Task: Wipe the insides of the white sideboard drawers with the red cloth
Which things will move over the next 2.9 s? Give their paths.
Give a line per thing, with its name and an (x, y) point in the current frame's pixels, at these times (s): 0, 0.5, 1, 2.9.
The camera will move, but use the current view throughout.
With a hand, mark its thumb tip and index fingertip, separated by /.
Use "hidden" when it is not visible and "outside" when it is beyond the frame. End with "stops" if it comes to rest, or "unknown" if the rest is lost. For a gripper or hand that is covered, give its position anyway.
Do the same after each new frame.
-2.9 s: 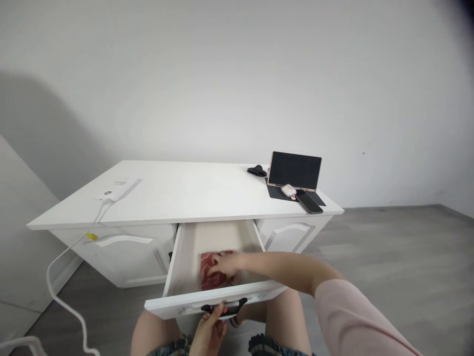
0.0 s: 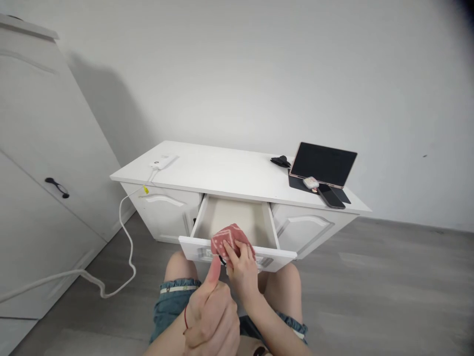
red patterned cloth: (230, 241) (202, 241) (218, 252) (248, 268)
right hand: (230, 256)/(223, 241) (198, 259)/(188, 250) (218, 266)/(207, 256) (252, 264)/(249, 264)

